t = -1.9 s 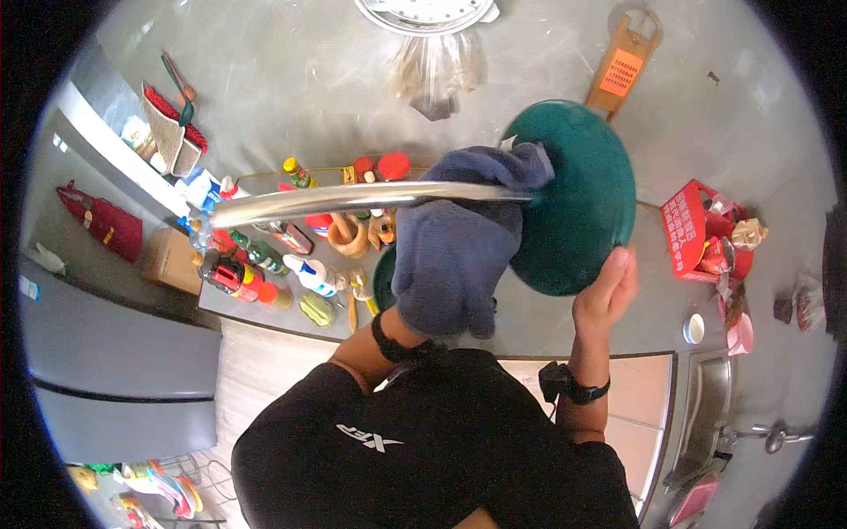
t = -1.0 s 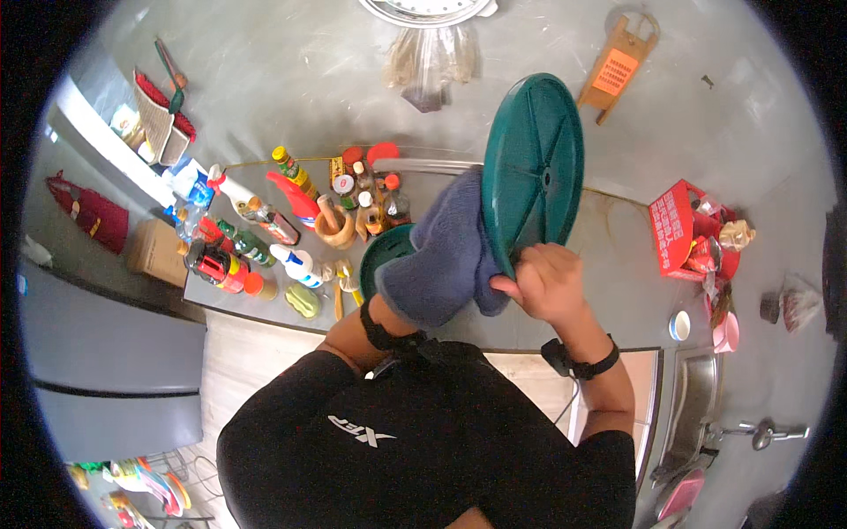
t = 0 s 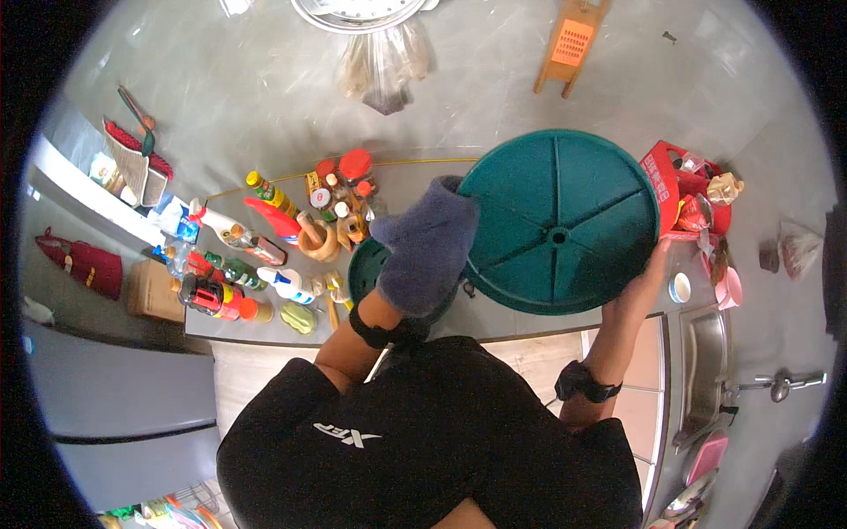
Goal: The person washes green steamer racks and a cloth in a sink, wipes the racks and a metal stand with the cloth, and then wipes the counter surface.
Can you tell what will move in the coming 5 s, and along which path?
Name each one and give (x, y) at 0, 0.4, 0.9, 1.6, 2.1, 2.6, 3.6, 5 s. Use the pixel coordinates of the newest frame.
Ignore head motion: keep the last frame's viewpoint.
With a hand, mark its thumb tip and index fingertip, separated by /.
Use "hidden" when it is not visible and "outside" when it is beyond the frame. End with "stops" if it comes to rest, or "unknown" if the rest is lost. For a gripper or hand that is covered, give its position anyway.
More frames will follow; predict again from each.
green round stand with metal pole: (559, 227) (566, 283) (552, 281) (531, 264) (540, 215) (552, 236) (450, 218) (463, 180)
blue-gray cloth: (429, 247) (462, 287) (500, 261) (491, 241) (538, 285) (482, 312) (301, 352) (308, 320)
large green slotted basket: (369, 271) (369, 271) (369, 271) (369, 271) (369, 271) (369, 271) (369, 271) (461, 133)
left hand: (461, 234)/(465, 202) (518, 278)/(537, 262) (557, 254)/(544, 260) (530, 245)/(524, 221) (569, 298)/(582, 271) (507, 333)/(522, 310) (337, 358)/(333, 351) (314, 302)/(323, 299)
right hand: (659, 239)/(645, 220) (656, 291)/(645, 264) (654, 260)/(643, 211) (579, 168)/(583, 187) (634, 163)/(628, 181) (630, 179)/(626, 184) (467, 210)/(483, 202) (567, 145)/(567, 138)

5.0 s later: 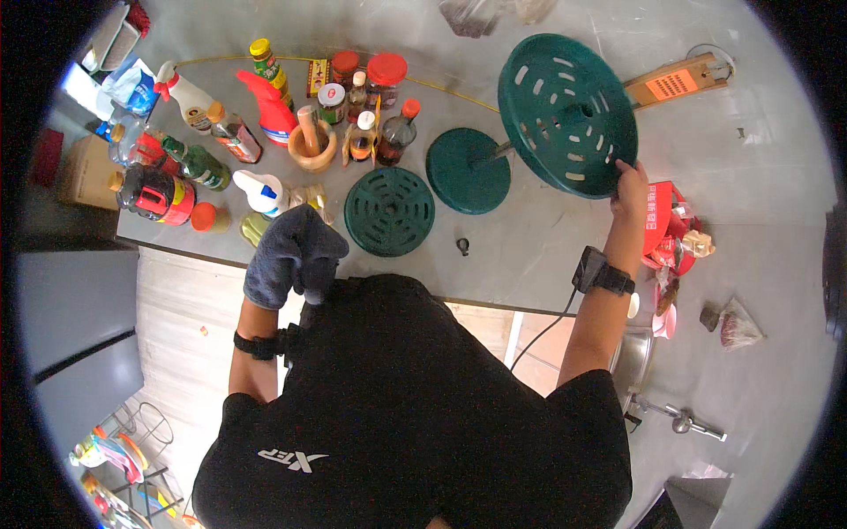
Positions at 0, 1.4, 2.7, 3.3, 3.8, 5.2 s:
blue-gray cloth: (294, 254) (309, 243) (313, 241) (314, 246) (315, 248) (320, 239)
large green slotted basket: (569, 116) (545, 124) (529, 227) stops
small black clamp ring: (463, 245) (463, 245) (463, 245) (543, 162) (570, 119) (567, 120)
left hand: (307, 233)/(316, 229) (323, 216)/(330, 211) (336, 223)/(344, 216) (337, 232)/(344, 229) (337, 229)/(347, 228) (347, 228)/(351, 224)
right hand: (616, 158)/(616, 150) (556, 131)/(553, 110) (462, 250)/(472, 234) (535, 175)/(544, 171) (570, 129)/(573, 125) (550, 120)/(560, 128)

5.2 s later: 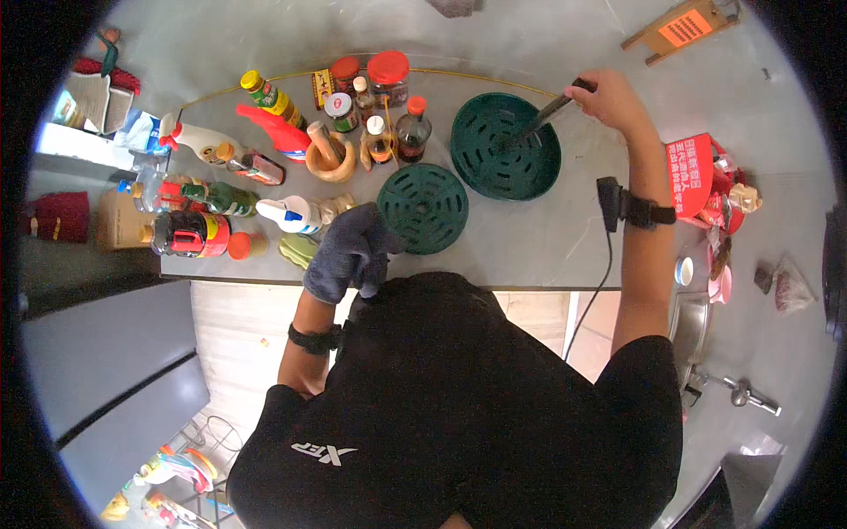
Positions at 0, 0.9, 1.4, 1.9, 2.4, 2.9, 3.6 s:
blue-gray cloth: (352, 251) (434, 248) (541, 156) (568, 157) (570, 162) (573, 171) (584, 167)
small black clamp ring: (584, 86) (647, 170) (639, 165) hidden hidden hidden (654, 177)
left hand: (377, 237)/(381, 232) (460, 232)/(466, 217) (579, 150)/(573, 136) (604, 150)/(598, 143) (609, 152)/(602, 145) (598, 166)/(594, 156) (618, 167)/(618, 156)
right hand: (567, 89)/(580, 95) (610, 160)/(617, 148) (601, 149)/(606, 136) (616, 143)/(598, 155) (614, 149)/(596, 169) (614, 155)/(601, 174) (622, 171)/(628, 159)

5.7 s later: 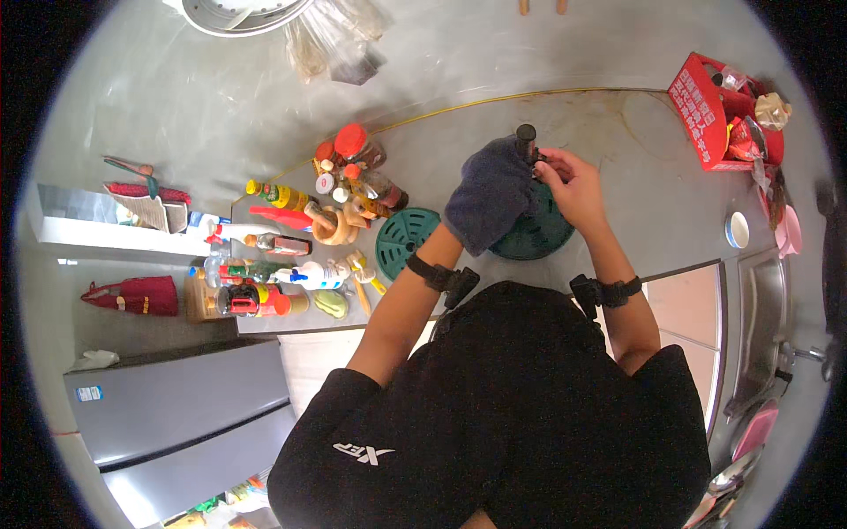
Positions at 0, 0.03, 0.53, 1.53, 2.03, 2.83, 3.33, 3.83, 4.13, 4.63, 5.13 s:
blue-gray cloth: (490, 193) (490, 193) (491, 192) (491, 194) (493, 194) (325, 284) (295, 345) (310, 374) (357, 328) (356, 281) (306, 245)
small green slotted basket: (406, 242) (406, 242) (406, 242) (406, 242) (406, 242) (406, 242) (406, 242) (409, 252) (379, 223) (389, 198) (361, 215)
left hand: (533, 179)/(533, 156) (532, 178)/(531, 156) (531, 185)/(536, 158) (533, 173)/(532, 158) (534, 180)/(536, 162) (304, 273)/(309, 257) (262, 326)/(283, 316) (313, 346)/(314, 340) (388, 303)/(349, 267) (332, 237)/(316, 220) (311, 202)/(282, 186)
right hand: (543, 170)/(544, 156) (543, 169)/(544, 156) (541, 163)/(542, 170) (539, 160)/(544, 159) (542, 144)/(546, 170) (542, 125)/(524, 127) (424, 264)/(417, 249) (425, 277)/(410, 239) (402, 259)/(396, 200) (458, 154)/(445, 127) (428, 206)/(413, 167)

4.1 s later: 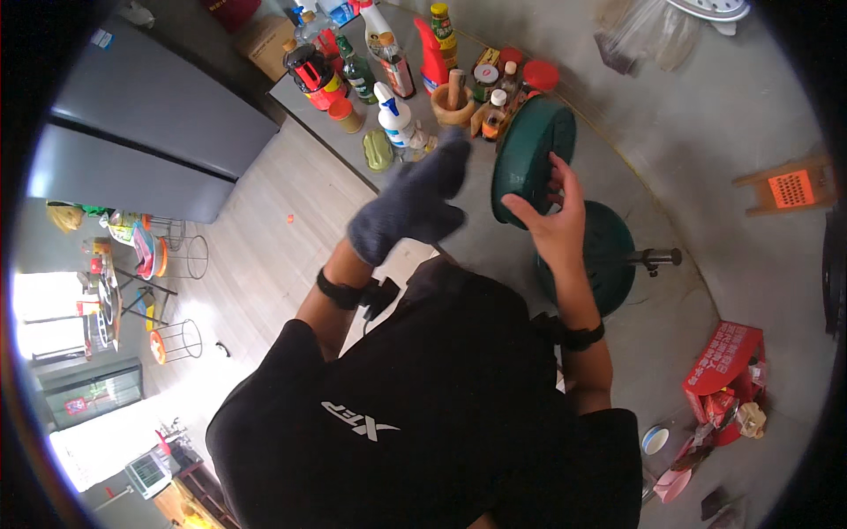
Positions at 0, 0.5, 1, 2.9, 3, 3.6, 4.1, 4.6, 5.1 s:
blue-gray cloth: (413, 201) (462, 170) (499, 109) (594, 191) (593, 190) (609, 176) (577, 195) (502, 129) (526, 133)
small green slotted basket: (533, 160) (586, 168) (585, 161) (687, 123) (679, 125) (701, 173) (677, 146) (644, 124) (665, 165)
left hand: (462, 214)/(467, 153) (494, 123)/(496, 96) (552, 97)/(556, 59) (687, 231)/(649, 111) (679, 228)/(647, 111) (684, 185)/(676, 103) (646, 154)/(636, 100) (536, 88)/(525, 52) (569, 102)/(560, 61)
right hand: (508, 198)/(551, 160) (655, 214)/(655, 183) (622, 220)/(632, 182) (656, 234)/(643, 228) (650, 234)/(641, 228) (713, 260)/(737, 264) (560, 243)/(631, 213) (581, 224)/(648, 221) (734, 217)/(740, 192)

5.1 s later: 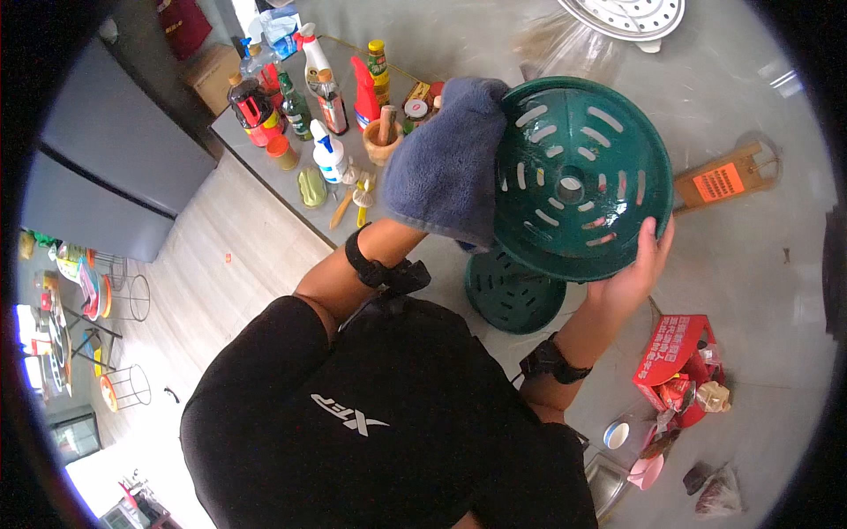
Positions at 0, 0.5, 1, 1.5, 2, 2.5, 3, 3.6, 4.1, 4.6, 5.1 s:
blue-gray cloth: (447, 164) (428, 160) (414, 160) (411, 161) (411, 162) (448, 178) (520, 219) (514, 198) (504, 213) (490, 217) (367, 239)
small green slotted basket: (578, 179) (597, 187) (596, 186) (592, 187) (589, 186) (627, 215) (609, 256) (596, 259) (576, 263) stops
left hand: (486, 132)/(479, 94) (463, 141)/(464, 109) (447, 155)/(453, 127) (445, 163)/(452, 138) (443, 170)/(452, 148) (479, 177)/(495, 166) (553, 215)/(570, 196) (547, 216)/(568, 199) (522, 232)/(533, 208) (512, 236)/(532, 212) (403, 238)/(410, 232)
right hand: (651, 215)/(658, 191) (686, 238)/(678, 209) (688, 237)/(679, 204) (688, 240)/(674, 201) (684, 238)/(671, 202) (689, 260)/(682, 236) (660, 288)/(649, 269) (642, 291)/(631, 275) (622, 293)/(610, 281) (625, 306)/(614, 290) (531, 328)/(530, 328)

